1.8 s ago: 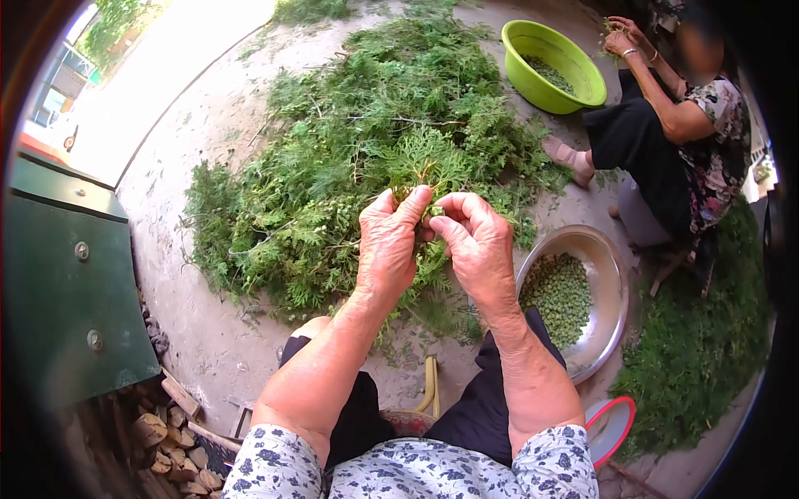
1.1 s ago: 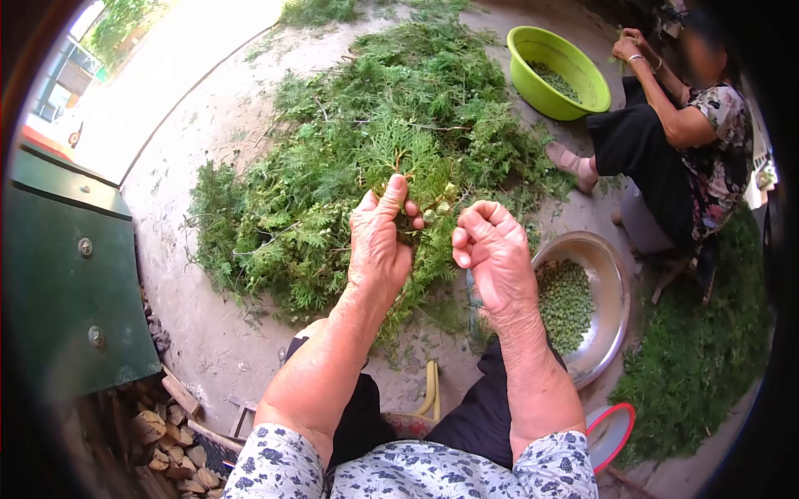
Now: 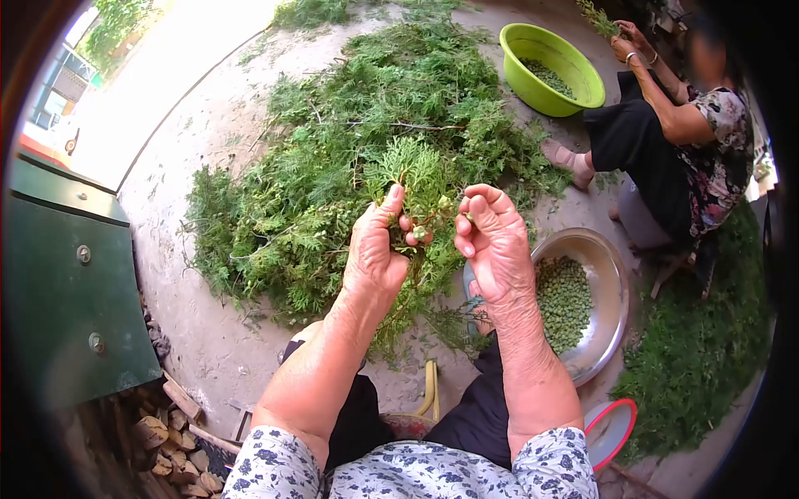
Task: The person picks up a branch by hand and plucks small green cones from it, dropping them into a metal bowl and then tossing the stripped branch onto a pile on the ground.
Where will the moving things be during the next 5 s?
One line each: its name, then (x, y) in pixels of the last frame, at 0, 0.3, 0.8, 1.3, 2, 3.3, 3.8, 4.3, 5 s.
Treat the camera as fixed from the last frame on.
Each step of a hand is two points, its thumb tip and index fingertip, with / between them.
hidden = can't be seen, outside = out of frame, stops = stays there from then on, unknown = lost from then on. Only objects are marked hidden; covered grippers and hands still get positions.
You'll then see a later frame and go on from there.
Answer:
leafy cypress branch with green cones: (415, 222) (419, 222) (419, 224) (420, 225) (426, 236) (426, 223) (420, 243) (404, 254) (382, 276)
left hand: (393, 185)/(396, 199) (398, 187)/(403, 199) (391, 193)/(398, 201) (386, 195)/(401, 198) (405, 197)/(406, 211) (406, 195)/(406, 206) (403, 192)/(402, 203) (355, 193)/(358, 203) (279, 185)/(285, 194)
right hand: (484, 196)/(474, 193) (445, 211)/(450, 200) (475, 206)/(468, 198) (435, 232)/(431, 211) (460, 223)/(450, 202) (463, 202)/(453, 198) (426, 241)/(429, 237) (538, 208)/(543, 210) (609, 299)/(610, 292)

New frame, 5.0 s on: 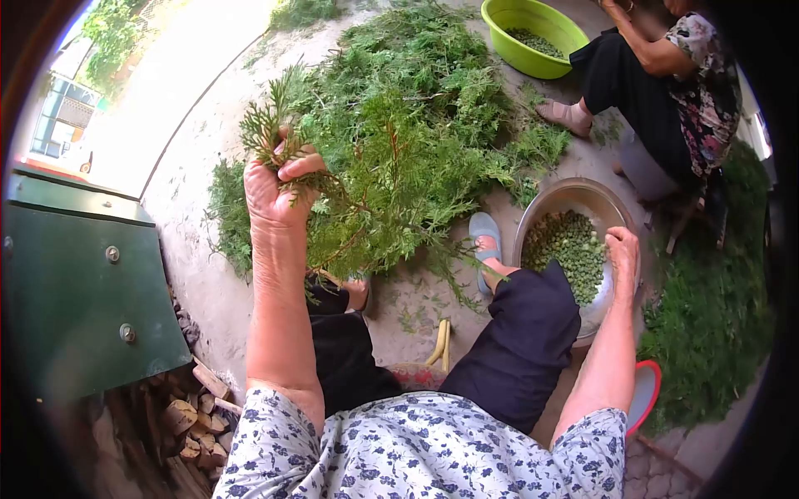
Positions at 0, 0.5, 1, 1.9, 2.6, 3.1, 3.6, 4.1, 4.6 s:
leafy cypress branch with green cones: (356, 193) (324, 192) (292, 254) (379, 249) (501, 238) (459, 255) (427, 297) (397, 320) (387, 336)
left hand: (271, 130)/(275, 135) (160, 118)/(155, 134) (117, 153)/(100, 188) (188, 26)/(216, 15) (423, 344)/(423, 323) (367, 336)/(364, 301) (398, 364)/(395, 344) (373, 315)/(378, 306) (368, 326)/(379, 326)
right hand: (609, 237)/(609, 230) (622, 251)/(622, 242) (483, 251)/(477, 217) (418, 325)/(414, 307) (479, 261)/(464, 258) (445, 277)/(436, 270) (415, 316)/(411, 299) (410, 323)/(403, 318) (415, 329)/(427, 310)

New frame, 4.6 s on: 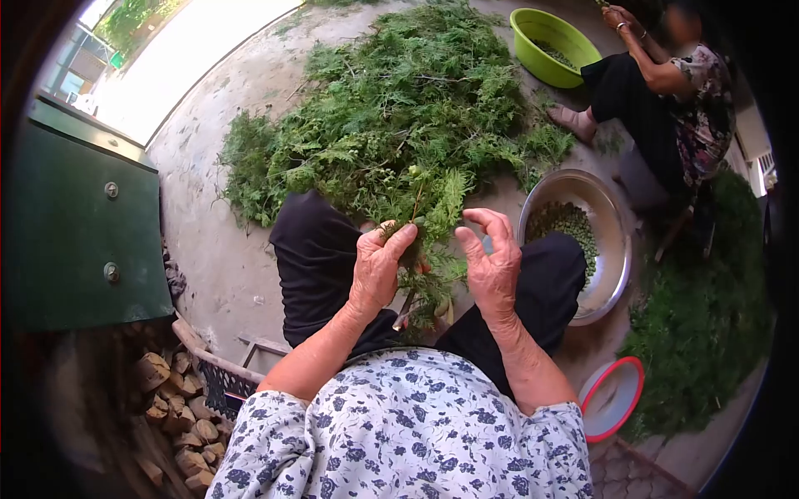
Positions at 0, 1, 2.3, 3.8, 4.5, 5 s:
leafy cypress branch with green cones: (427, 243) (436, 260) (427, 256) (421, 153) (437, 108) outside
left hand: (411, 230)/(419, 234) (434, 258)/(435, 268) (384, 217)/(390, 227) (407, 159)/(410, 154) (313, 95)/(327, 99) (288, 99)/(294, 99)
right hand: (459, 232)/(470, 217) (471, 209)/(462, 220) (618, 236)/(619, 224) (458, 284)/(450, 276) (492, 239)/(489, 243) outside

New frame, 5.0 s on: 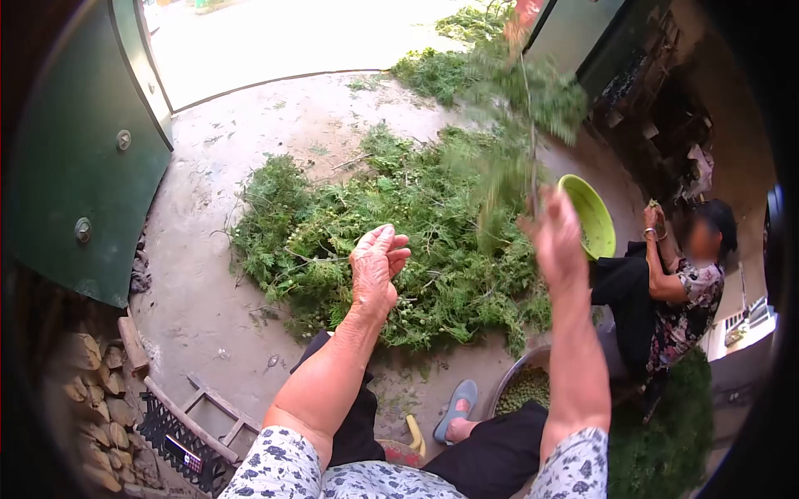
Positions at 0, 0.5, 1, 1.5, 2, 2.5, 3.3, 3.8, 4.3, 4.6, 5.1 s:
long-stemmed cypress branch with green cones: hidden (382, 285) (382, 285) (378, 289) (424, 337) (453, 373) (496, 341) (458, 355) (472, 364) (466, 367) (466, 368)
left hand: (389, 232)/(391, 231) (376, 223)/(379, 224) (356, 213)/(358, 215) (365, 215)/(367, 215) (363, 243)/(364, 242) (364, 287)/(366, 276) (396, 281)/(428, 282) (386, 281)/(445, 282) (444, 330)/(455, 303) (447, 322)/(455, 310) (451, 329)/(451, 321)
right hand: (550, 213)/(542, 204) (455, 308)/(453, 303) (424, 310)/(425, 300) (406, 323)/(411, 325) (473, 357)/(475, 357) (561, 364)/(558, 367) (556, 407)/(542, 414) (474, 417)/(468, 415) (432, 423)/(430, 419) (421, 432)/(422, 427) (411, 440)/(414, 434)

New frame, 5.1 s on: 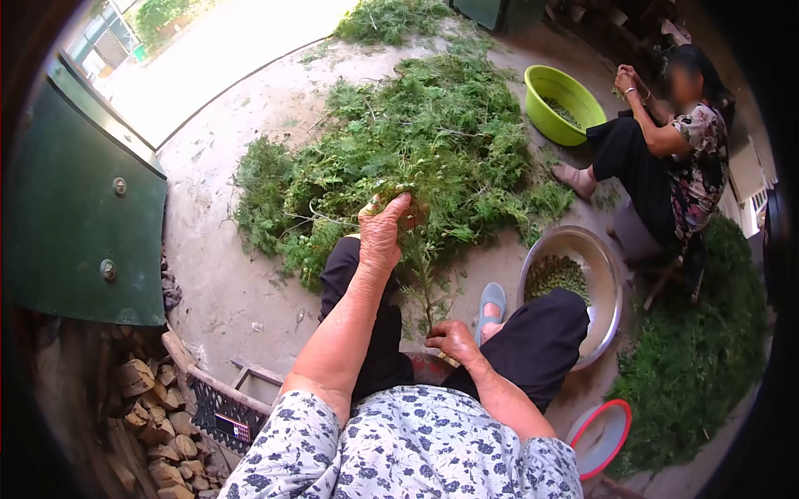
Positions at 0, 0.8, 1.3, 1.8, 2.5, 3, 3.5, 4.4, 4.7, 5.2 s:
long-stemmed cypress branch with green cones: (416, 218) (424, 243) (439, 267) (445, 278) (449, 277) (450, 277) (452, 278) stops
left hand: (405, 197)/(405, 191) (431, 216)/(430, 223) (451, 264)/(452, 266) (453, 278)/(448, 283) (456, 274)/(452, 275) (456, 273)/(454, 273) (459, 274)/(456, 274) (455, 276)/(452, 277) (456, 278)/(456, 281) (447, 269)/(450, 279)
right hand: (428, 344)/(431, 338) (472, 270)/(473, 265) (460, 263)/(465, 255) (462, 276)/(460, 267) (494, 267)/(490, 261) (502, 263)/(494, 259) (476, 271)/(478, 267) (468, 276)/(470, 271) (482, 277)/(477, 278) (470, 270)/(474, 258)

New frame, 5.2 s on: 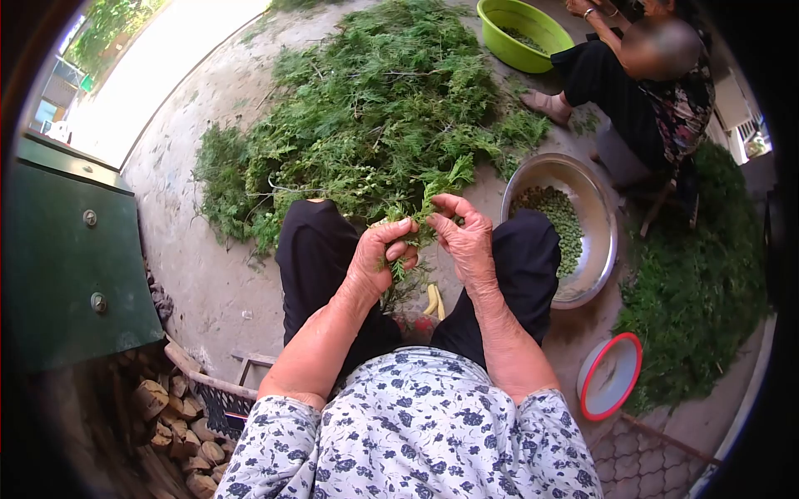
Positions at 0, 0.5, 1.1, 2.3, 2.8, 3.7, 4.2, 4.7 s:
long-stemmed cypress branch with green cones: (417, 228) (415, 228) (417, 226) (411, 234) (418, 232) (411, 232) (419, 238) (400, 223)
left hand: (405, 219)/(411, 230) (399, 217)/(406, 229) (399, 217)/(405, 227) (430, 239)/(428, 231) (426, 237)/(424, 237) (435, 250)/(431, 222) (430, 248)/(428, 239) (379, 203)/(386, 225)
right hand: (432, 216)/(434, 202) (466, 199)/(463, 197) (468, 202)/(468, 197) (432, 228)/(436, 214) (444, 227)/(442, 214) (468, 206)/(465, 199) (439, 224)/(438, 227) (598, 226)/(602, 215)

